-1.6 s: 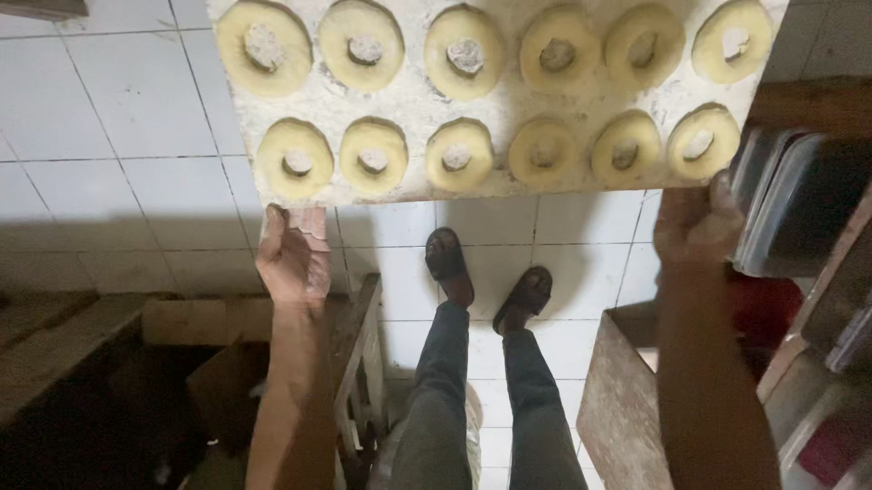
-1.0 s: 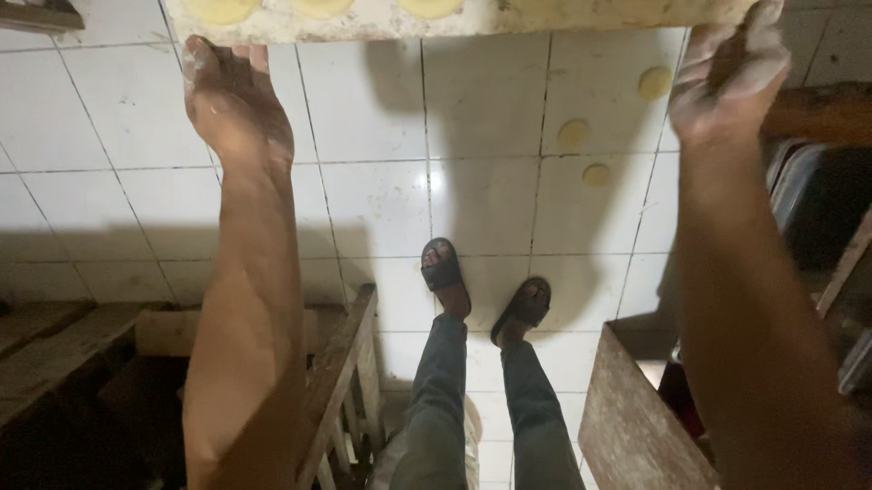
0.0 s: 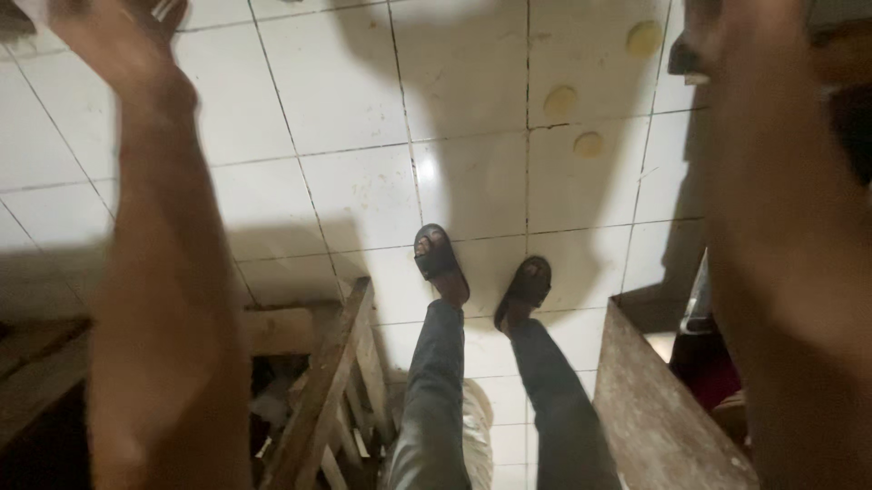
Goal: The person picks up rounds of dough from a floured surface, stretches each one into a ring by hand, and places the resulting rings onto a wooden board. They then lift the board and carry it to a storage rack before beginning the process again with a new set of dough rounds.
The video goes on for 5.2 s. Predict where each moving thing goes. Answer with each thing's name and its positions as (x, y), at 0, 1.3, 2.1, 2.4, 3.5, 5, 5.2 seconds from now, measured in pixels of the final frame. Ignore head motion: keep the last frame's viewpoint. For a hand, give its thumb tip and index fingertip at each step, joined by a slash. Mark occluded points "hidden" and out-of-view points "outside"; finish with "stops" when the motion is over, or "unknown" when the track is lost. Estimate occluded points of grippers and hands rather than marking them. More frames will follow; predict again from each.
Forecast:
dough round shaped into a ring: (644, 38) (542, 35) (682, 345) outside outside outside outside
pale dough round: (561, 102) hidden (785, 182) outside hidden hidden hidden
pale dough round: (589, 144) (484, 136) hidden hidden hidden outside outside
right hand: outside (541, 31)/(561, 4) (669, 340)/(659, 328) (861, 480)/(843, 462) outside outside outside

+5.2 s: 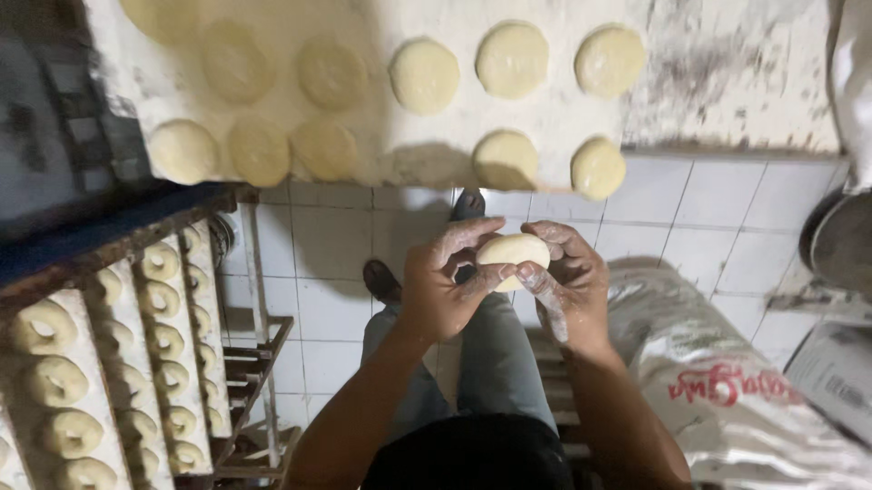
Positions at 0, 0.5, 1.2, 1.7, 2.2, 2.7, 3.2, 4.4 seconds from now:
dough round shaped into a ring: (512, 256) outside outside outside (653, 393) (588, 339) (493, 270) (661, 245)
left hand: (510, 270)/(500, 223) outside/(388, 474) outside outside/(498, 454) (664, 420)/(646, 343) (581, 251)/(611, 229) (497, 151)/(556, 189) (607, 138)/(639, 178)
right hand: (525, 267)/(531, 232) outside/(425, 465) outside outside/(522, 485) (650, 406)/(669, 343) (762, 476)/(668, 284) (685, 365)/(594, 213) (824, 214)/(690, 174)

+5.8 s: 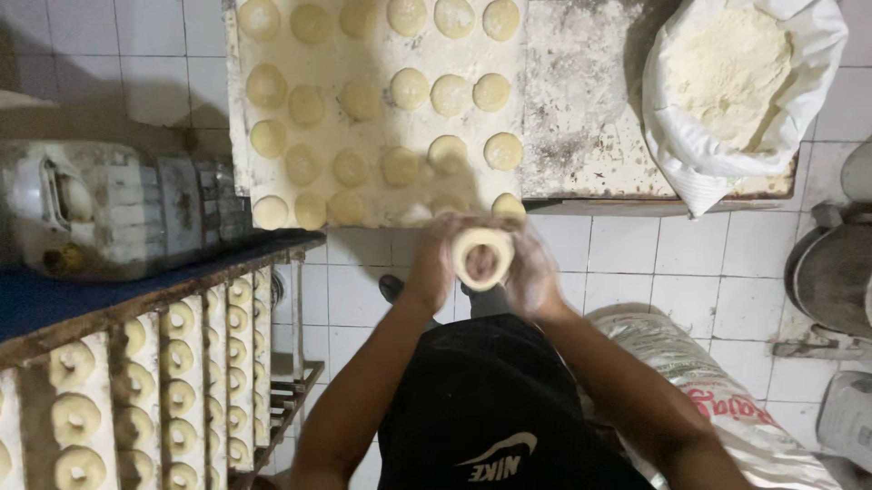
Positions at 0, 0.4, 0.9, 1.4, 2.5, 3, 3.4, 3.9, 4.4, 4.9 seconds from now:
dough round shaped into a ring: (481, 257) (499, 258) (438, 307) (426, 330) (516, 332) (383, 376) (343, 383) (415, 333) (415, 295) (408, 225)
left hand: (452, 215)/(477, 228) (471, 217)/(489, 220) (402, 249)/(431, 251) (408, 281)/(435, 282) (474, 278)/(493, 280) (347, 320)/(381, 322) (327, 331)/(357, 331) (382, 294)/(407, 299) (388, 267)/(402, 266) (389, 258)/(374, 238)
right hand: (522, 228)/(495, 222) (539, 234)/(512, 222) (484, 299)/(465, 269) (481, 320)/(472, 293) (566, 323)/(538, 297) (420, 366)/(408, 337) (388, 367)/(383, 347) (454, 321)/(442, 310) (425, 310)/(424, 302) (421, 267)/(422, 262)

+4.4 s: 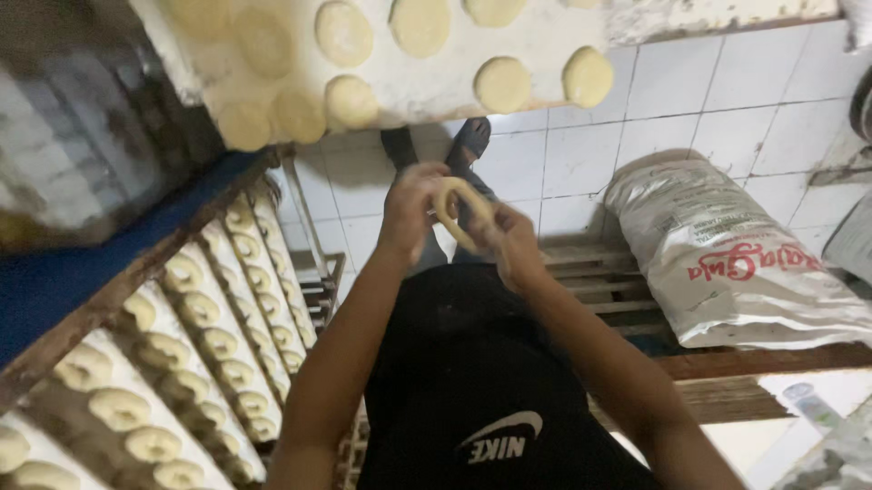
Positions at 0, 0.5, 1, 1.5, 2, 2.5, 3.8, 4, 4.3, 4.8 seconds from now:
dough round shaped into a ring: (465, 214) (437, 114) (439, 89) (433, 93) (436, 94) (436, 94) (424, 79) (427, 79) (422, 79) (417, 91)
pale dough round: (503, 83) (503, 83) (503, 83) (503, 83) (503, 83) (503, 83) (503, 83) (503, 83) (498, 87) (512, 169)
left hand: (424, 183)/(439, 175) (420, 165)/(393, 140) (432, 142)/(429, 99) (422, 138)/(426, 94) (422, 23)/(407, 2) (431, 74)/(413, 31) (416, 134)/(423, 92) (417, 128)/(425, 91) (435, 137)/(434, 89) (502, 188)/(475, 152)
right hand: (476, 228)/(473, 217) (458, 168)/(458, 160) (447, 149)/(457, 115) (424, 143)/(436, 100) (453, 142)/(458, 115) (446, 164)/(451, 121) (428, 137)/(433, 101) (431, 133)/(431, 103) (498, 111)/(519, 79) (522, 182)/(535, 163)

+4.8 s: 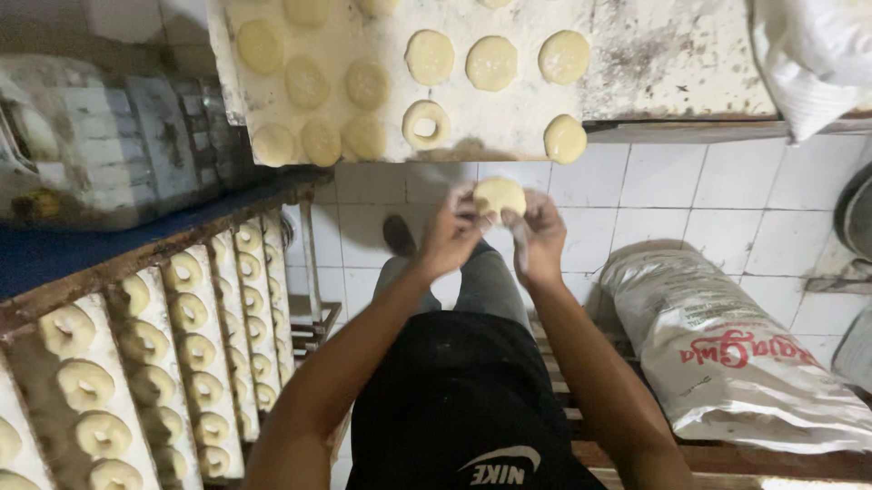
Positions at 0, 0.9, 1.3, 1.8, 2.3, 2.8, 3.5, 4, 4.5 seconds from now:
dough round shaped into a ring: (425, 125) (425, 125) (427, 120) (450, 137) (363, 187) (381, 193) (458, 188) (396, 210) (355, 226)
pale dough round: (499, 199) (373, 288) (514, 146) (511, 114) stops
left hand: (489, 216)/(469, 183) (365, 295)/(363, 283) (439, 152)/(423, 138) (444, 146)/(434, 111) (355, 129)/(394, 116) (345, 147)/(377, 140) (421, 175)/(444, 162) (358, 181)/(388, 168) (329, 198)/(357, 186)
right hand: (506, 211)/(519, 195) (439, 191)/(438, 175) (525, 174)/(530, 166) (482, 171)/(504, 131) (434, 190)/(436, 140) (446, 183)/(426, 163) (539, 167)/(495, 156) (476, 191)/(447, 166) (418, 215)/(406, 182)

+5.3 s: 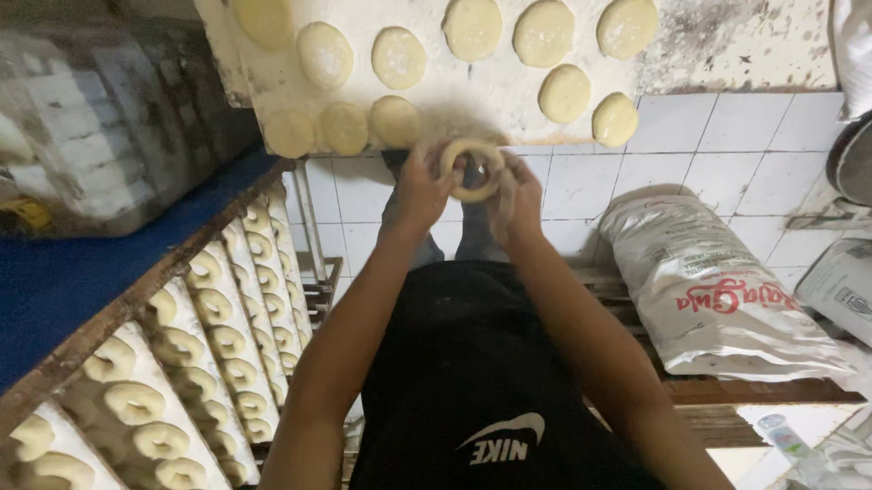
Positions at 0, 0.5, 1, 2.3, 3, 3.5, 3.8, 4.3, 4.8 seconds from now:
dough round shaped into a ring: (471, 169) (468, 122) (463, 95) (469, 108) (466, 121) stops
pale dough round: (564, 93) (564, 93) (564, 93) (568, 90) (506, 218) (432, 339) (462, 370) (559, 301) (622, 346)
left hand: (460, 173)/(445, 145) (452, 161)/(432, 132) (453, 110)/(445, 65) (463, 147)/(460, 99) (501, 217)/(484, 175) (442, 326)/(435, 276) (462, 352)/(459, 312) (552, 284)/(554, 250) (592, 331)/(602, 286)
right hand: (497, 171)/(494, 157) (508, 167)/(519, 156) (476, 112)/(491, 88) (525, 135)/(535, 109) (514, 215)/(529, 192) (448, 337)/(453, 292) (489, 364)/(489, 322) (559, 288)/(566, 263) (640, 347)/(628, 294)

